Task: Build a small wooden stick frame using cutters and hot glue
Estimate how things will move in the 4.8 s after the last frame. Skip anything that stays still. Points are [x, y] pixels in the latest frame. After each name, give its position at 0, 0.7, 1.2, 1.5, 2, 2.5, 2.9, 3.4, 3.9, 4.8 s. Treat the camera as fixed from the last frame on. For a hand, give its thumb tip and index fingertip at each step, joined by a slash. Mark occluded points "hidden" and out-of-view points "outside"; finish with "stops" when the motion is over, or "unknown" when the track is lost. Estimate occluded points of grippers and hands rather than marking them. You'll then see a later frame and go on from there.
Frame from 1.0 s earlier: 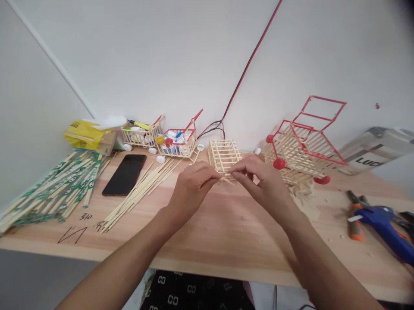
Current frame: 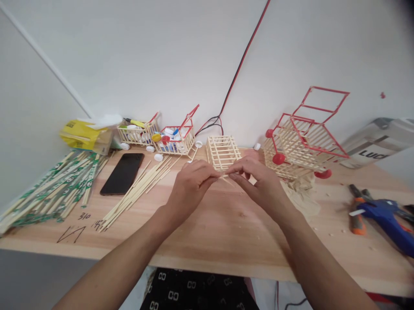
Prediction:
angled glued wooden stick: [219, 177] [220, 176] [220, 177] [221, 177] [220, 177] [220, 177] [221, 176] [222, 177] [221, 176] [206, 170]
left hand: [219, 178]/[221, 179] [220, 178]/[222, 179] [220, 178]/[223, 180] [221, 178]/[223, 180] [220, 179]/[222, 180] [221, 179]/[222, 180] [221, 178]/[223, 180] [220, 177]/[224, 178] [219, 176]/[222, 176] [213, 170]/[216, 170]
right hand: [232, 174]/[227, 174] [232, 175]/[227, 175] [233, 174]/[228, 174] [233, 174]/[228, 174] [234, 174]/[229, 175] [234, 175]/[228, 175] [234, 174]/[229, 174] [238, 169]/[234, 169] [241, 168]/[237, 167] [301, 196]/[298, 196]

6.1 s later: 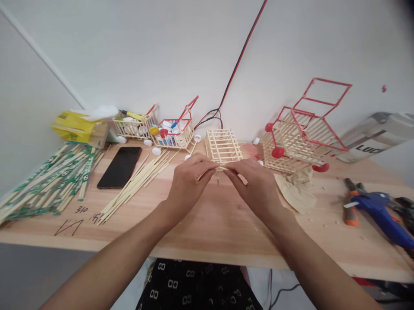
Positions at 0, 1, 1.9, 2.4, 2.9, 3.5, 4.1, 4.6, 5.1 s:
angled glued wooden stick: [216, 168] [217, 170] [216, 171] [215, 171] [212, 172] [241, 151] [216, 172] stops
left hand: [214, 169]/[222, 166] [218, 172]/[220, 169] [217, 171]/[218, 172] [212, 164]/[217, 161] [210, 171]/[217, 161] [203, 167]/[204, 168] [205, 156]/[207, 156] [219, 173]/[221, 171] [219, 174]/[221, 169]
right hand: [226, 171]/[223, 170] [224, 174]/[221, 171] [223, 174]/[221, 173] [225, 174]/[222, 173] [230, 172]/[227, 172] [256, 158]/[252, 160] [233, 172]/[231, 171] [225, 176]/[222, 174] [223, 177]/[221, 176]

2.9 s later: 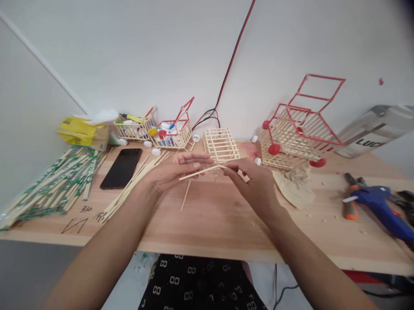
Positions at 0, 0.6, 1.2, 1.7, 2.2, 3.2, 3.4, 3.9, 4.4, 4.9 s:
angled glued wooden stick: [208, 170] [239, 147] [215, 169] [215, 170] [214, 170] [212, 172] [211, 171] [213, 172] [213, 171] [212, 168]
left hand: [206, 169]/[213, 159] [200, 166]/[202, 167] [201, 155]/[204, 155] [215, 171]/[218, 169] [215, 172]/[217, 167] [210, 167]/[215, 169] [215, 173]/[215, 170] [212, 172]/[210, 177] [212, 172]/[212, 175] [213, 171]/[213, 164]
right hand: [225, 170]/[223, 170] [250, 155]/[247, 157] [229, 170]/[227, 169] [221, 174]/[219, 172] [220, 175]/[218, 174] [220, 175]/[218, 174] [220, 174]/[218, 174] [219, 175]/[218, 175] [219, 175]/[218, 174] [226, 171]/[223, 171]

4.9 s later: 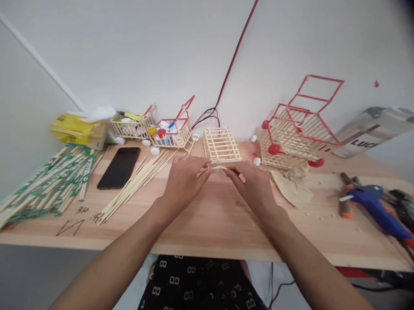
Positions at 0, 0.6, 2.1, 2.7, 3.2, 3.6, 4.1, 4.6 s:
blue hot glue gun: [374, 201] [374, 201] [374, 201] [374, 201] [374, 201] [369, 199] [387, 199] outside
angled glued wooden stick: [214, 168] [216, 169] [223, 191] [235, 195] stops
short wooden stick piece: hidden hidden hidden [194, 167] [223, 188] [230, 201] stops
left hand: [213, 171]/[213, 164] [212, 172]/[212, 174] [192, 175]/[197, 178] [193, 168]/[196, 168] [226, 195]/[224, 194] [237, 207]/[234, 204] [237, 213]/[230, 206] [233, 206]/[235, 207]
right hand: [226, 171]/[223, 170] [228, 170]/[223, 166] [239, 185]/[237, 188] [248, 176]/[245, 182] [315, 191]/[306, 188] [366, 211]/[378, 207] [374, 206]/[405, 202] [402, 235]/[376, 217]

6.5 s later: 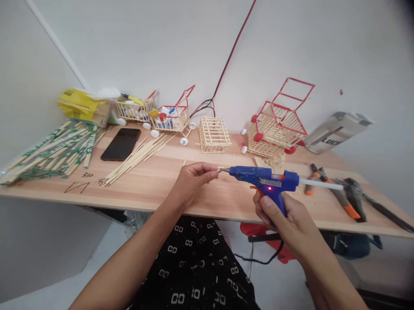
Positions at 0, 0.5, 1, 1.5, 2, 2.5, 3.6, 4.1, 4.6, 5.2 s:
blue hot glue gun: [267, 181] [266, 180] [263, 182] [264, 181] [263, 180] [262, 182] [325, 182] [323, 185] stops
short wooden stick piece: [218, 171] [218, 169] [216, 167] [217, 167] [216, 168] [215, 167] [209, 162] [212, 163] [216, 174] [232, 167]
left hand: [219, 173]/[218, 171] [219, 173]/[215, 170] [217, 171]/[214, 168] [216, 172]/[214, 168] [216, 168]/[216, 171] [215, 169]/[213, 168] [211, 165]/[208, 163] [214, 168]/[213, 168] [217, 177]/[219, 176] [191, 163]/[194, 162]
right hand: [260, 196]/[258, 206] [260, 195]/[259, 204] [255, 197]/[253, 204] [256, 197]/[255, 203] [255, 196]/[254, 204] [254, 197]/[253, 203] [320, 183]/[337, 189] [315, 176]/[315, 172] [218, 179]/[214, 178] [232, 172]/[231, 178]

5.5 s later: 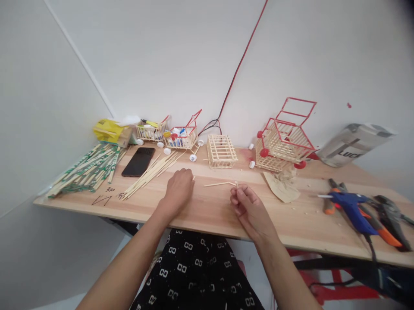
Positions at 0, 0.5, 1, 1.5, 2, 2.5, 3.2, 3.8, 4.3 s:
straight wooden stick: [193, 178] [197, 164] [212, 147] [211, 154] stops
short wooden stick piece: [236, 184] [229, 160] [229, 148] [221, 154] stops
left hand: [191, 181]/[192, 183] [199, 166]/[200, 165] [215, 148]/[214, 148] [213, 157]/[213, 154] [214, 159]/[213, 155] [213, 157]/[214, 155] [212, 155]/[217, 154] stops
right hand: [238, 189]/[239, 193] [231, 161]/[231, 168] [231, 149]/[231, 155] [225, 155]/[225, 161] [224, 157]/[225, 161] stops

